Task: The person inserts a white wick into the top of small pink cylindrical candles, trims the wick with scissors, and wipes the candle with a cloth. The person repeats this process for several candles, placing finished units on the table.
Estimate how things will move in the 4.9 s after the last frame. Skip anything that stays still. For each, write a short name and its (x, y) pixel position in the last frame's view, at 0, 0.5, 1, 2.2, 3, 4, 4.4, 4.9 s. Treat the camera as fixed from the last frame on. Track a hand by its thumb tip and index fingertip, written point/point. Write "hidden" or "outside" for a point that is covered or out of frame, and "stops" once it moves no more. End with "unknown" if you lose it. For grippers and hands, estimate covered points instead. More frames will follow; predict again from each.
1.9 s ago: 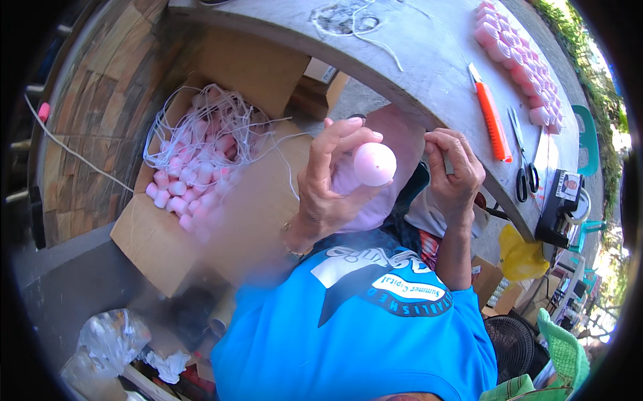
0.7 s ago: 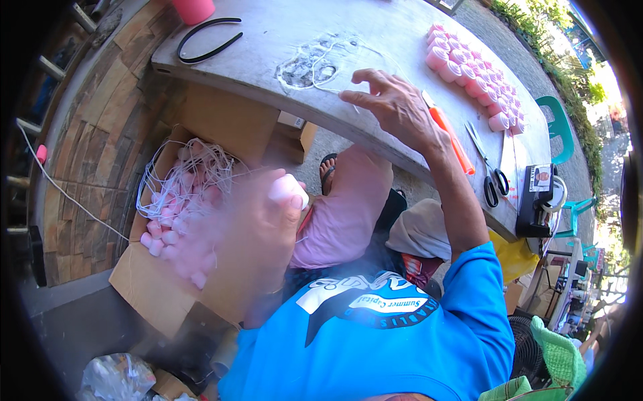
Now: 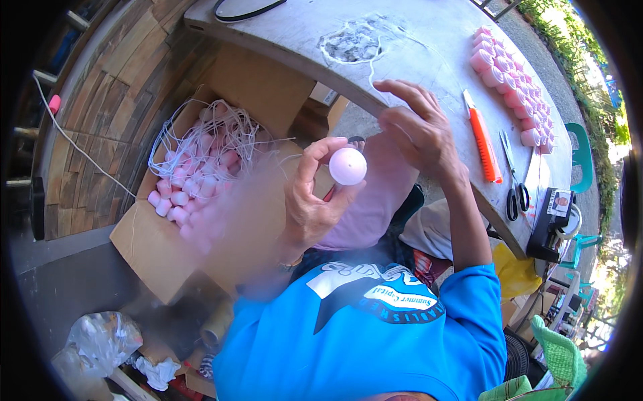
small pink candle: (348, 166) (367, 183) (379, 190) (379, 193) (394, 200) (399, 209) (400, 205) (409, 206)
white wick string: (376, 55) (391, 190) hidden (422, 216) (425, 201) (432, 209) (432, 207) (430, 224)
left hand: (359, 185)/(340, 141) (369, 194)/(366, 158) (379, 194)/(387, 168) (379, 217)/(378, 166) (389, 216)/(398, 184) (396, 222)/(406, 201) (398, 222)/(407, 191) (404, 223)/(417, 189)
right hand: (388, 124)/(386, 116) (391, 198)/(395, 188) (397, 207)/(404, 197) (417, 205)/(419, 202) (423, 210)/(425, 201) (422, 215)/(429, 212) (421, 214)/(426, 208) (435, 207)/(435, 205)

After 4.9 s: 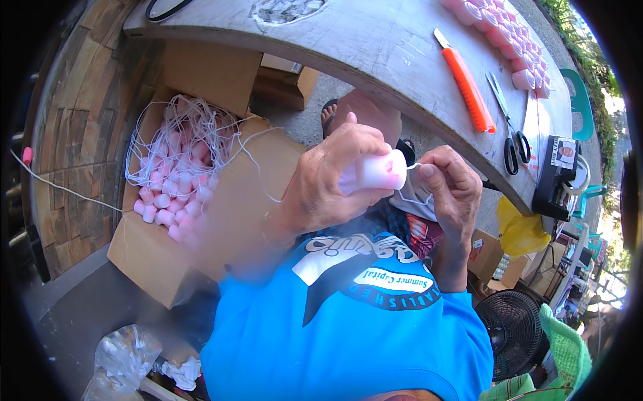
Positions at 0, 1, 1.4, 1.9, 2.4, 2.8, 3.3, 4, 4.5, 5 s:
small pink candle: (383, 170) (360, 126) (348, 112) (348, 112) (411, 153) (440, 180) (413, 176) (394, 163) (421, 166) (416, 171)
white wick string: (408, 190) (515, 185) (455, 187) (448, 182) (444, 176) (465, 212) (513, 169) (530, 138) (473, 44) (468, 121)
thin metal rod: (539, 128) (567, 126) (411, 164) (403, 159) (407, 149) (452, 202) (562, 139) (542, 125) stops
orange utility knife: (466, 84) (466, 84) (466, 84) (466, 84) (466, 84) (466, 84) (466, 84) (466, 84) (454, 60) (484, 174)
left hand: (382, 190)/(387, 150) (327, 111)/(360, 96) (317, 94)/(356, 85) (343, 113)/(361, 85) (426, 174)/(422, 125) (445, 187)/(447, 160) (419, 173)/(418, 165) (400, 161)/(398, 144) (431, 191)/(427, 148) (424, 194)/(435, 146)
right hand: (418, 166)/(416, 164) (555, 155)/(556, 150) (435, 205)/(440, 186) (426, 202)/(430, 182) (425, 190)/(426, 181) (449, 217)/(450, 215) (557, 146)/(554, 148) (533, 131)/(531, 122) (456, 62)/(468, 59) (494, 167)/(472, 154)

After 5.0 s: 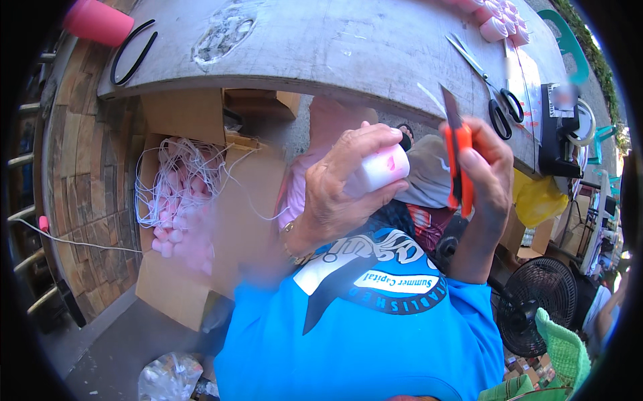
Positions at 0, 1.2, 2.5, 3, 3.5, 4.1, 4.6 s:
small pink candle: (383, 166) (382, 168) (381, 164) (379, 142) (390, 176) (379, 185) (380, 180)
white wick string: (432, 98) (387, 206) hidden (482, 133) (423, 181) (412, 198) (414, 197)
orange utility knife: (458, 155) (413, 224) (437, 36) (447, 56) stops
left hand: (401, 188)/(396, 136) (393, 184)/(389, 128) (386, 173)/(392, 138) (364, 134)/(383, 110) (373, 192)/(396, 142) (357, 206)/(387, 155) (370, 209)/(390, 152)
right hand: (469, 144)/(448, 133) (422, 216)/(401, 223) (439, 38)/(442, 23) (503, 65)/(505, 43) (432, 185)/(439, 178) (424, 200)/(435, 194) (428, 204)/(434, 201)

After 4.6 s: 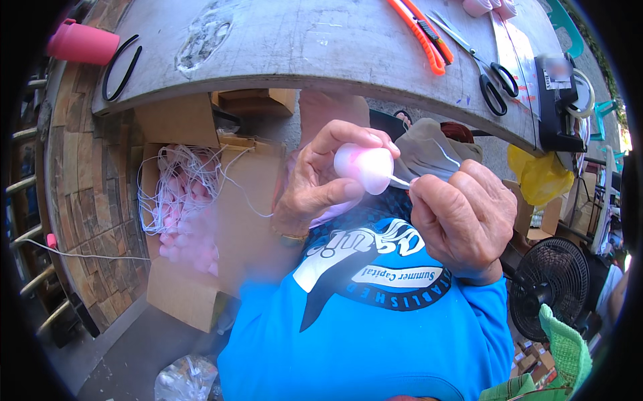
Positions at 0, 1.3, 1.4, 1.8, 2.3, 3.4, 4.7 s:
small pink candle: (365, 167) hidden hidden (363, 171) (367, 165) (382, 154) (430, 155)
white wick string: (403, 182) (394, 166) (395, 165) (392, 185) (380, 175) (401, 165) (462, 192)
left hand: (355, 198)/(374, 137) (383, 179)/(394, 186) (383, 175)/(394, 190) (337, 122)/(370, 141) (335, 123)/(366, 126) (351, 111)/(378, 115) (428, 142)/(434, 110)
right hand: (419, 188)/(424, 184) (395, 187)/(402, 173) (393, 183)/(401, 171) (393, 187)/(403, 179) (388, 179)/(390, 175) (401, 174)/(410, 164) (466, 203)/(470, 183)

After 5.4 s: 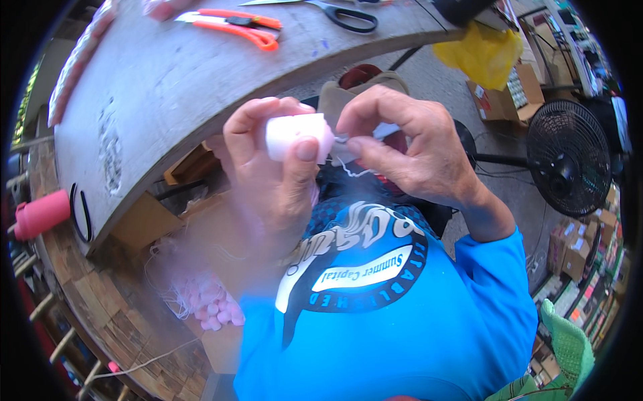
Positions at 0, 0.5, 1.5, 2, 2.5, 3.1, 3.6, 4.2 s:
small pink candle: (298, 137) (292, 138) (282, 136) (282, 138) (319, 138) (338, 143) (259, 140) (249, 128)
white wick string: (347, 165) (337, 138) (331, 134) (334, 137) hidden hidden (395, 36) (430, 110)
thin metal rod: outside outside outside outside outside outside outside (372, 0)
left hand: (306, 144)/(268, 98) (316, 146)/(257, 104) (303, 148)/(264, 96) (322, 151)/(260, 97) (369, 157)/(304, 94) (371, 157)/(333, 106) (281, 140)/(261, 111) (284, 124)/(238, 95)
right hand: (355, 146)/(348, 136) (342, 136)/(348, 128) (333, 138)/(339, 131) (340, 137)/(345, 134) (342, 136)/(329, 127) (341, 124)/(323, 113) outside (426, 27)/(408, 9)

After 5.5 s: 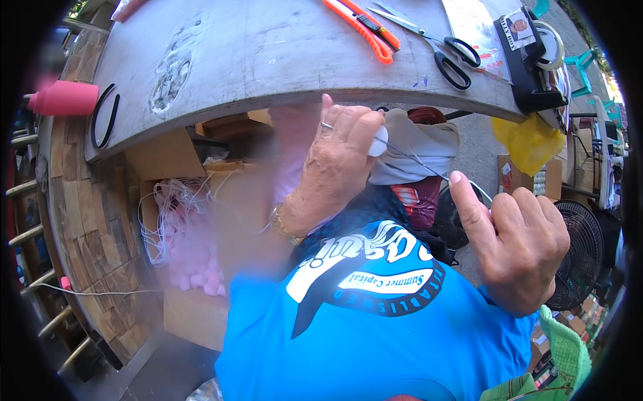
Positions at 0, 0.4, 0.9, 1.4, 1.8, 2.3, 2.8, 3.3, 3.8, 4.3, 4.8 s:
small pink candle: (378, 141) (394, 154) (415, 172) (399, 150) (379, 145) (355, 141) (359, 135) (366, 131) (374, 127) (378, 126) (365, 122)
white wick string: (442, 174) (434, 174) (465, 190) (436, 179) (464, 167) (483, 159) (478, 103) (422, 134) (441, 137) (427, 157) (459, 121)
thin metal rod: (417, 161) (423, 170) (430, 173) (424, 165) (476, 57) (492, 4) (492, 13) (492, 26) stops
left hand: (374, 148)/(383, 118) (386, 158)/(408, 130) (405, 166)/(420, 146) (390, 150)/(404, 128) (401, 158)/(413, 137) (358, 130)/(364, 116) (380, 137)/(379, 125) (415, 142)/(420, 146) (346, 104)/(391, 97) (332, 100)/(396, 109) (329, 107)/(384, 96)
right hand: (487, 210)/(462, 171) (481, 207)/(462, 177) (475, 210)/(453, 174) (472, 203)/(458, 174) (440, 186)/(443, 185) (523, 43)/(520, 34) (488, 77)/(487, 72) (430, 128)/(436, 113) (417, 146)/(430, 142) (392, 143)/(408, 139) (396, 140)/(400, 131)

